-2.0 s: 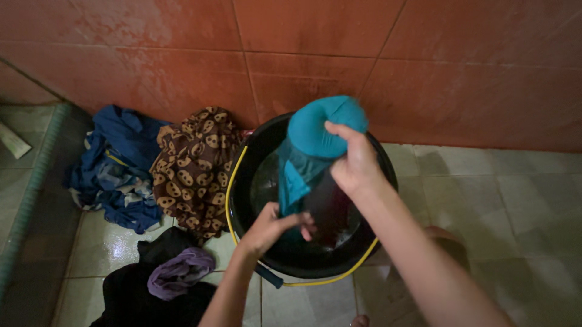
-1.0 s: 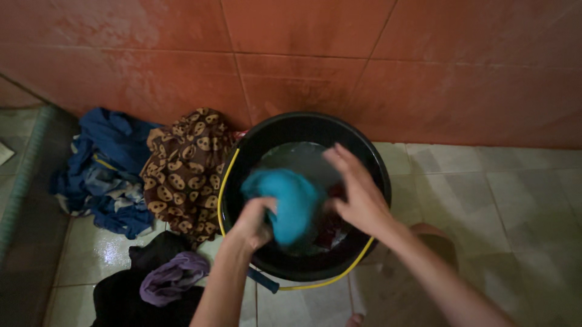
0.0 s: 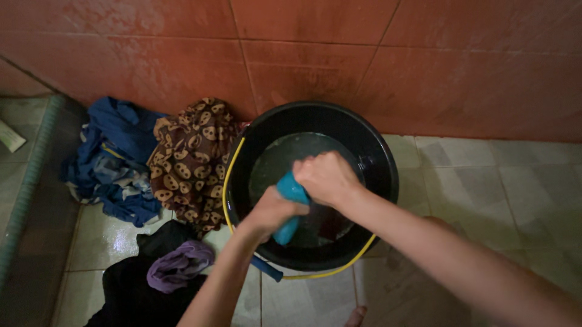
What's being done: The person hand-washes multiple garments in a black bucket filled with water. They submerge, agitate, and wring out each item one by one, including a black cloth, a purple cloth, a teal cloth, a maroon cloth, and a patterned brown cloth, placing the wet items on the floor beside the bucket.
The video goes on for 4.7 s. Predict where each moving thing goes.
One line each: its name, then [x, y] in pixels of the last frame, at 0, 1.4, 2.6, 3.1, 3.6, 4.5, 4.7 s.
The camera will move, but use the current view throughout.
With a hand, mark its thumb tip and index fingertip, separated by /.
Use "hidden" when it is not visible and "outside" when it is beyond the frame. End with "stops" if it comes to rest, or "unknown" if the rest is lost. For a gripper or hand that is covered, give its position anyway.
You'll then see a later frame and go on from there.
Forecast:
teal padded bra: [291, 202] [139, 294] stops
maroon cloth: [334, 225] [323, 205] [332, 132] [277, 197] [295, 231] [303, 152] [304, 158]
left hand: [309, 210]/[306, 197] [175, 232]/[158, 212] [304, 213]/[305, 204] [282, 187]/[290, 185] [325, 230]/[313, 245] [291, 168]/[281, 160] [292, 171]/[283, 167]
right hand: [305, 179]/[307, 176] [294, 183]/[300, 166] [365, 65]/[350, 69] [315, 208]/[299, 206] [306, 213]/[301, 202] [300, 156]/[299, 144] [306, 160]/[306, 149]

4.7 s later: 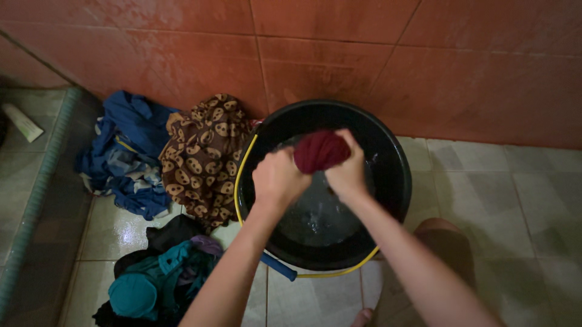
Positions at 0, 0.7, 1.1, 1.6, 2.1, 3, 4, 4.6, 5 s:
maroon cloth: [321, 152] [156, 234] [138, 270] stops
black cloth: hidden hidden hidden [298, 197] [305, 162] [298, 191] [297, 201] [169, 218] [107, 279]
left hand: [307, 165]/[297, 160] [159, 263]/[144, 220] [141, 237]/[115, 214] [279, 192]/[277, 166] [324, 221]/[319, 185] [270, 179]/[313, 186] [298, 195]/[293, 192] [155, 224]/[152, 199] [127, 270]/[115, 245]
right hand: [321, 155]/[322, 143] [179, 246]/[175, 203] [252, 163]/[257, 150] [303, 206]/[296, 205] [308, 136]/[297, 130] [301, 231]/[290, 218] [318, 192]/[305, 178] [195, 232]/[185, 191] [218, 197]/[213, 188]

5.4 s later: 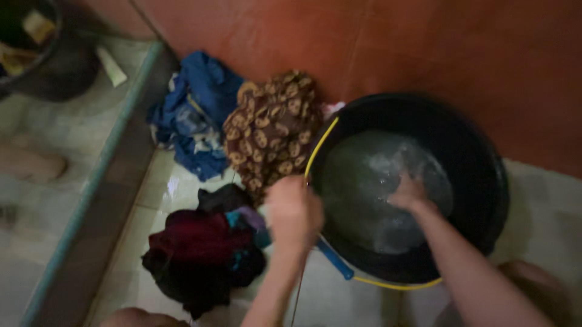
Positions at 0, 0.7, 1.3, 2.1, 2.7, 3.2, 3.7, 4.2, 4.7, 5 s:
small dark cloth: hidden [292, 205] [292, 205] [289, 186] [304, 159] [372, 110] [398, 190] [411, 172] [373, 215] [417, 167]
black bucket with yellow handle: [406, 189] [404, 178] [380, 183] [383, 182] [389, 181] [409, 178] stops
left hand: [308, 192]/[305, 178] [353, 211]/[350, 207] [239, 199]/[232, 197] [291, 209]/[281, 210] [280, 153]/[264, 160] [350, 97]/[324, 65] [343, 203]/[342, 200] [347, 158]/[344, 143] [383, 187]/[390, 184] [362, 159]/[388, 167]
right hand: [375, 189]/[395, 161] [348, 197]/[353, 190] [310, 199]/[317, 186] [343, 252]/[332, 208] [320, 230]/[338, 178] [396, 135]/[401, 112] [391, 221]/[382, 198] [415, 160]/[425, 153] [366, 230]/[357, 212] [416, 131]/[414, 134]

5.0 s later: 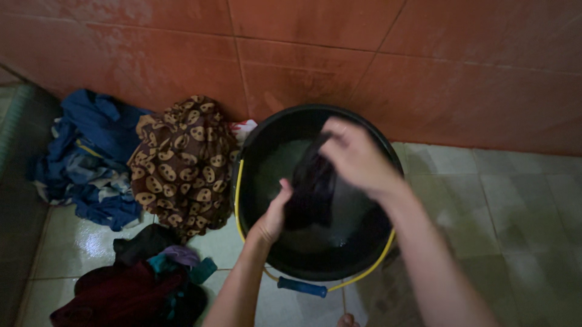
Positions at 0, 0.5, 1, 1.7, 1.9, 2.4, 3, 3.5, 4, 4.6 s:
small dark cloth: [312, 186] [287, 200] [326, 232] [164, 227] [84, 281] [83, 275] [83, 275] [83, 275] hidden hidden
brown patterned cloth: [182, 165] [182, 165] [182, 165] [182, 165] [182, 165] [182, 165] [175, 161] [195, 184] [172, 124] hidden
left hand: [281, 178]/[311, 179] [287, 180]/[301, 176] [335, 231]/[336, 217] [206, 215]/[185, 195] [142, 265]/[113, 257] [164, 203]/[130, 203] [133, 196]/[150, 197] [182, 230]/[140, 219] [55, 217]/[73, 200] unknown
right hand: [316, 148]/[314, 151] [297, 226]/[300, 224] [325, 201]/[321, 191] [215, 210]/[187, 189] [180, 253]/[156, 226] [195, 237]/[186, 231] [194, 226]/[216, 168] [217, 176]/[216, 165] unknown

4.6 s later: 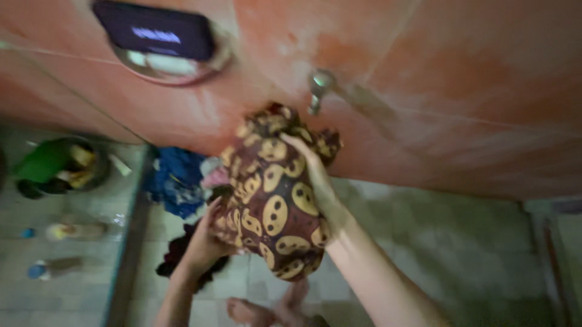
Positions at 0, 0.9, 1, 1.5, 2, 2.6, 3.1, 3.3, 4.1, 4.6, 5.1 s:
brown patterned cloth: [273, 193] [293, 185] [293, 181] [289, 185] [251, 199] stops
left hand: [237, 251]/[222, 203] [293, 206]/[266, 180] [306, 197]/[272, 168] [283, 200]/[262, 183] [218, 254]/[220, 257] [192, 214]/[202, 215] [190, 221]/[200, 222] [190, 219]/[199, 220] [199, 213]/[208, 214] [197, 217]/[205, 219] [207, 214]/[215, 215]
right hand: [296, 151]/[266, 159] [324, 165]/[318, 166] [331, 159]/[327, 161] [326, 194]/[317, 192] [309, 226]/[306, 222] [290, 166]/[291, 165] [279, 179]/[278, 180] [284, 192]/[280, 192] [287, 185]/[284, 185] [291, 189]/[287, 188] [290, 197]/[285, 197]

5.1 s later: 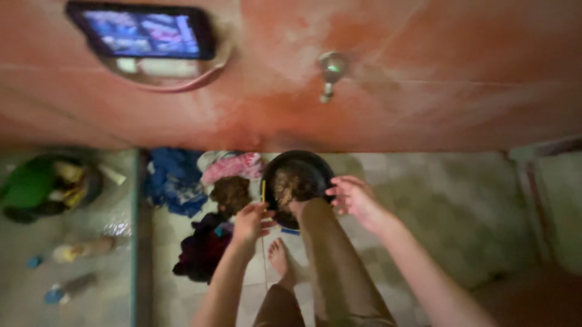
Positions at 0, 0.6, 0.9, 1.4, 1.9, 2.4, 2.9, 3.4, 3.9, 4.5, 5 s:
brown patterned cloth: [293, 186] [293, 186] [293, 186] [293, 186] [293, 186] [293, 186] [267, 191] [256, 180] [264, 188] [246, 171] [259, 177]
left hand: [259, 208]/[265, 206] [247, 203]/[255, 201] [250, 193]/[258, 192] [253, 199]/[256, 198] [261, 222]/[259, 217] [275, 226]/[274, 220] [286, 224]/[284, 223] [267, 219]/[289, 217] [278, 216]/[292, 214] [252, 222]/[257, 227] [310, 213]/[305, 212]
right hand: [340, 183]/[333, 183] [328, 187]/[324, 187] [336, 176]/[334, 173] [367, 168]/[362, 166] [328, 208]/[331, 198] [306, 210]/[303, 205] [300, 220]/[299, 215] [302, 223]/[305, 220] [327, 228]/[329, 208] [326, 190]/[332, 184] [306, 195]/[311, 198]

